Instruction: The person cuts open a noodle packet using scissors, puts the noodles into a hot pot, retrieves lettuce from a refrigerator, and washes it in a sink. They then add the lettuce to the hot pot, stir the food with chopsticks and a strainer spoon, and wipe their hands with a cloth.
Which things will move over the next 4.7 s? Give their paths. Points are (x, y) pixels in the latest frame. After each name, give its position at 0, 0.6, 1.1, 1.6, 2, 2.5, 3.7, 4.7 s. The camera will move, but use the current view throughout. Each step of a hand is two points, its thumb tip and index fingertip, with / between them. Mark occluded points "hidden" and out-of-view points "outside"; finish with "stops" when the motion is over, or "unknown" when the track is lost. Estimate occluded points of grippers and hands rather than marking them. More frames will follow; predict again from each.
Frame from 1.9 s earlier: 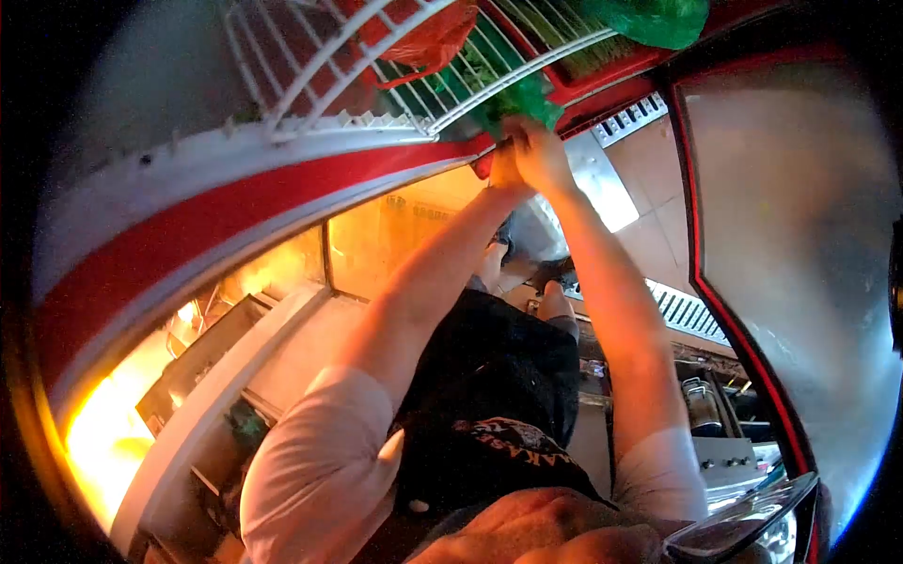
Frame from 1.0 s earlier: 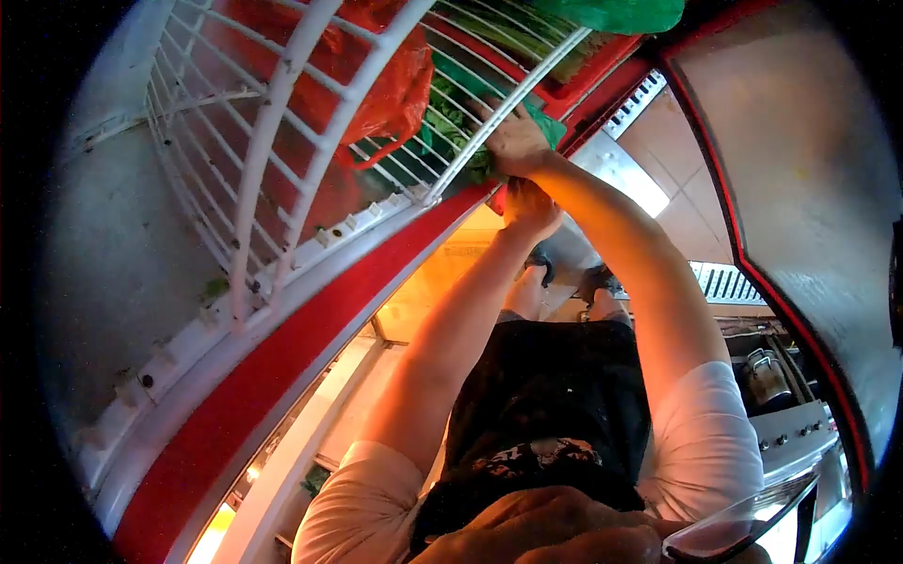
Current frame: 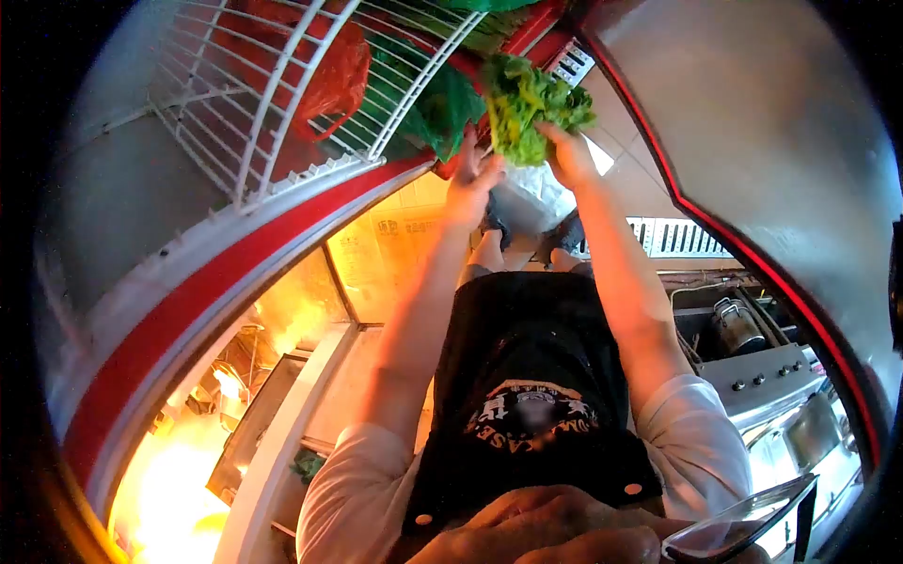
head of green lettuce: (531, 107) (509, 309) (366, 380) (401, 369) (757, 110) hidden hidden hidden
left hand: (495, 154)/(485, 133) (454, 337)/(515, 311) (352, 404)/(371, 372) (380, 394)/(402, 360) (747, 109)/(745, 118) unknown
right hand: (539, 124)/(535, 111) (772, 298)/(767, 280) (731, 410)/(757, 384) (558, 429)/(569, 389) (840, 201)/(833, 191) (864, 131)/(860, 131) unknown

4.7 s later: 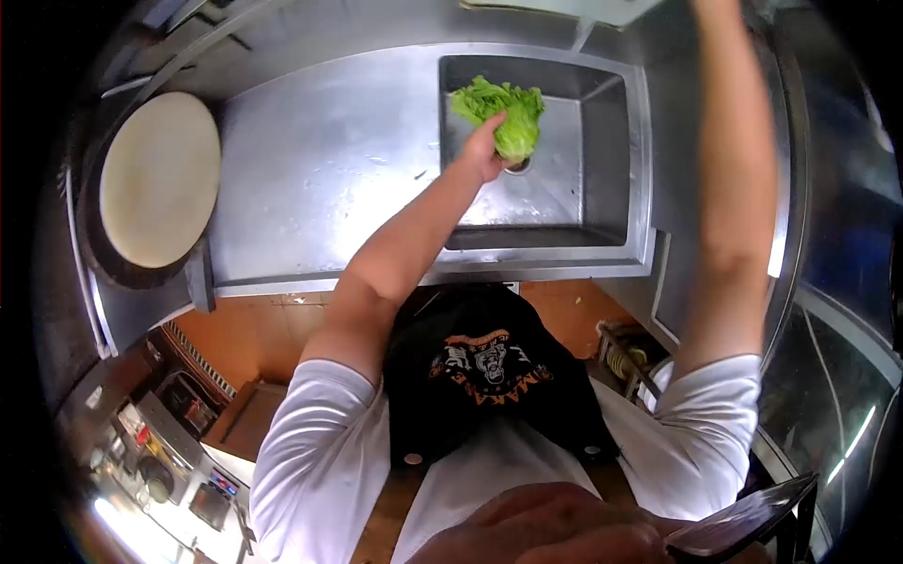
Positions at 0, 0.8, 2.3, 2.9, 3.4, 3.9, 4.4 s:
head of green lettuce: (502, 114) (510, 125) (514, 137) (482, 138) (507, 128) (491, 125) (524, 144)
left hand: (505, 115)/(516, 119) (503, 127)/(496, 123) (504, 140)/(493, 143) (477, 146)/(482, 140) (520, 145)/(500, 138) (492, 133)/(503, 131) (519, 155)/(497, 158)
right hand: outside (535, 134)/(529, 132) (525, 147)/(522, 146) (548, 161)/(549, 157) (529, 145)/(535, 139) (545, 146)/(544, 145) (530, 157)/(543, 149)

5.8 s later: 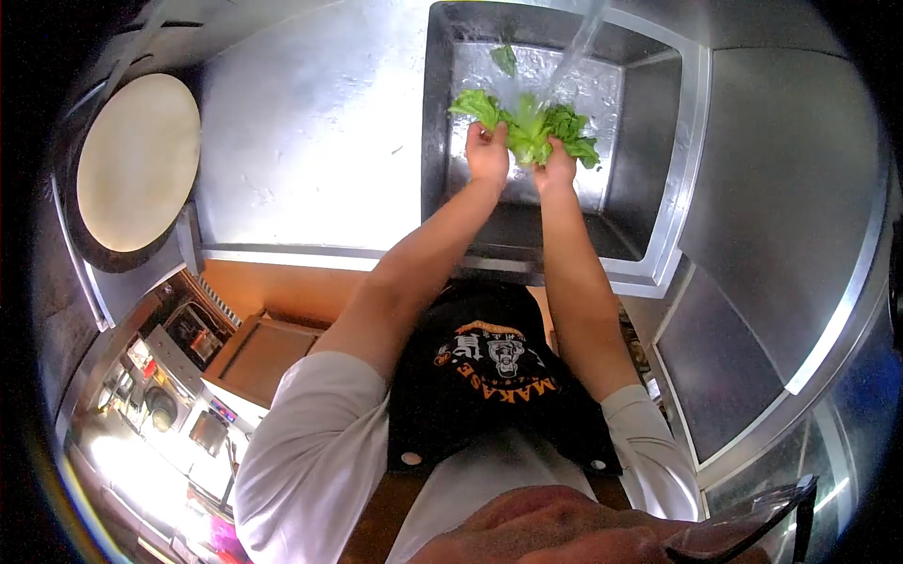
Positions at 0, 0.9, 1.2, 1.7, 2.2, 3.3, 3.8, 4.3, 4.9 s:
head of green lettuce: (526, 130) (499, 130) (502, 121) (473, 112) (515, 120) hidden (342, 272) (314, 307) (314, 369)
loose lettuce leaves: hidden hidden hidden hidden hidden hidden (406, 293) (518, 130) (554, 200)
left hand: (501, 126)/(495, 126) (474, 113)/(474, 120) (478, 117)/(459, 118) (466, 106)/(482, 104) (493, 103)/(529, 107) unknown
right hand: (553, 137)/(555, 135) (541, 136)/(552, 131) (536, 128)/(535, 125) (548, 136)/(550, 131) (527, 125)/(535, 125) unknown

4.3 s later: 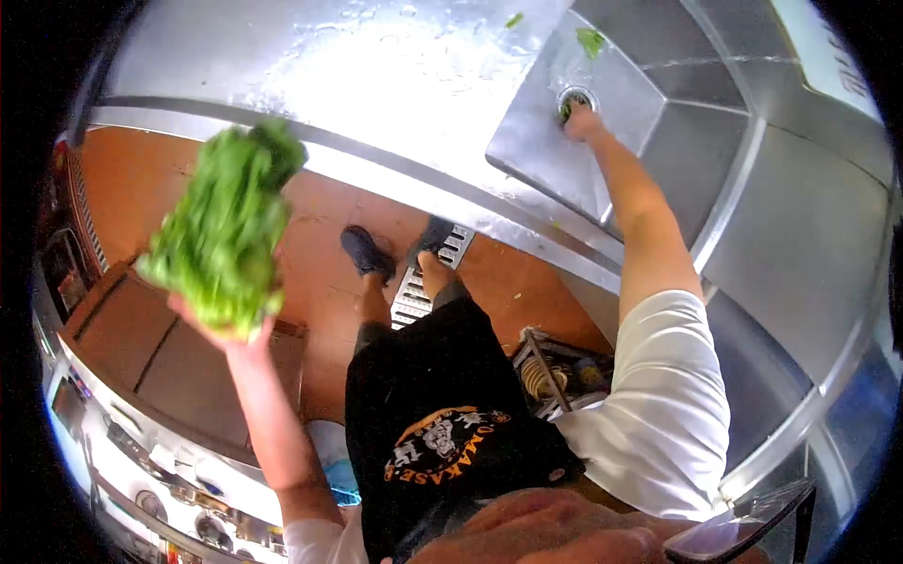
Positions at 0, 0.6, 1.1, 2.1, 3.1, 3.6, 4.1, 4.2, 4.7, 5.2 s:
head of green lettuce: (226, 233) (192, 362) (192, 392) hidden (55, 297) hidden hidden hidden hidden hidden
loose lettuce leaves: (573, 106) (657, 181) (703, 351) hidden hidden hidden hidden hidden hidden hidden
left hand: (169, 299)/(201, 223) (170, 382)/(172, 339) (185, 412)/(185, 384) unknown
right hand: (565, 121)/(573, 104) (692, 169)/(700, 168) (731, 318)/(734, 312) unknown

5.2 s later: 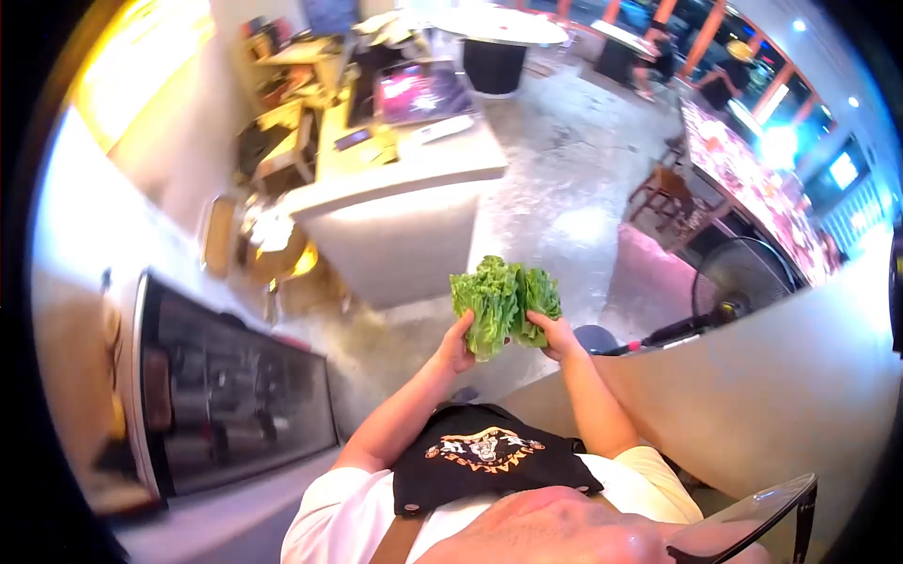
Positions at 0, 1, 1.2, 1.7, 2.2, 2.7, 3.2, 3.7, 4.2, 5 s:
head of green lettuce: (485, 305) (689, 169) (710, 156) (758, 174) (782, 205) (780, 201) (785, 208) (796, 221) (793, 216) (788, 233)
loose lettuce leaves: (538, 302) (683, 244) (710, 216) (755, 244) (777, 293) (789, 223) (771, 202) stops
left hand: (468, 309)/(492, 299) (681, 162)/(687, 179) (707, 139)/(716, 156) (752, 169)/(756, 183) (779, 198)/(782, 210) (780, 193)/(783, 200) (793, 199)/(793, 203) (801, 210)/(803, 215) unknown
right hand: (530, 310)/(525, 300) (694, 201)/(695, 203) (724, 182)/(721, 181) (768, 210)/(766, 213) (790, 265)/(789, 270) (800, 208)/(800, 208) (793, 214)/(790, 213) (805, 223)/(802, 221) (796, 223)/(794, 221) (791, 202)/(788, 203)

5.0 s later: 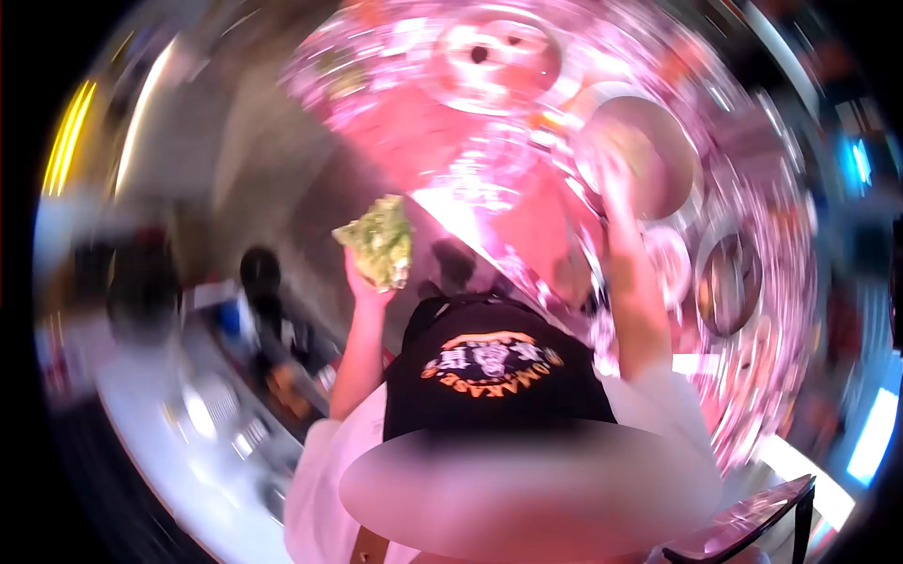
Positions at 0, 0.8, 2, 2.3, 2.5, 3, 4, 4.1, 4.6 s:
head of green lettuce: (378, 243) outside hidden hidden hidden outside hidden hidden hidden
long metal ladle: hidden hidden (555, 178) (557, 172) hidden hidden (559, 191) (567, 194) (556, 170)
white bowl: (206, 414) (206, 414) (206, 414) (206, 414) (206, 414) (200, 419) (190, 274) (267, 219) (468, 201)
left hand: (350, 241)/(378, 219) outside (336, 349)/(343, 359) (324, 269)/(321, 283) (340, 320)/(318, 308) (203, 428)/(211, 428) (188, 312)/(192, 311) (250, 258)/(258, 259) (428, 210)/(428, 216)
right hand: (599, 153)/(599, 152) (402, 407)/(398, 403) (558, 272)/(561, 271) (573, 273)/(577, 275) (545, 271)/(545, 276) (358, 253)/(364, 253) (596, 294)/(605, 289) (595, 293)/(613, 287) (569, 243)/(576, 238)

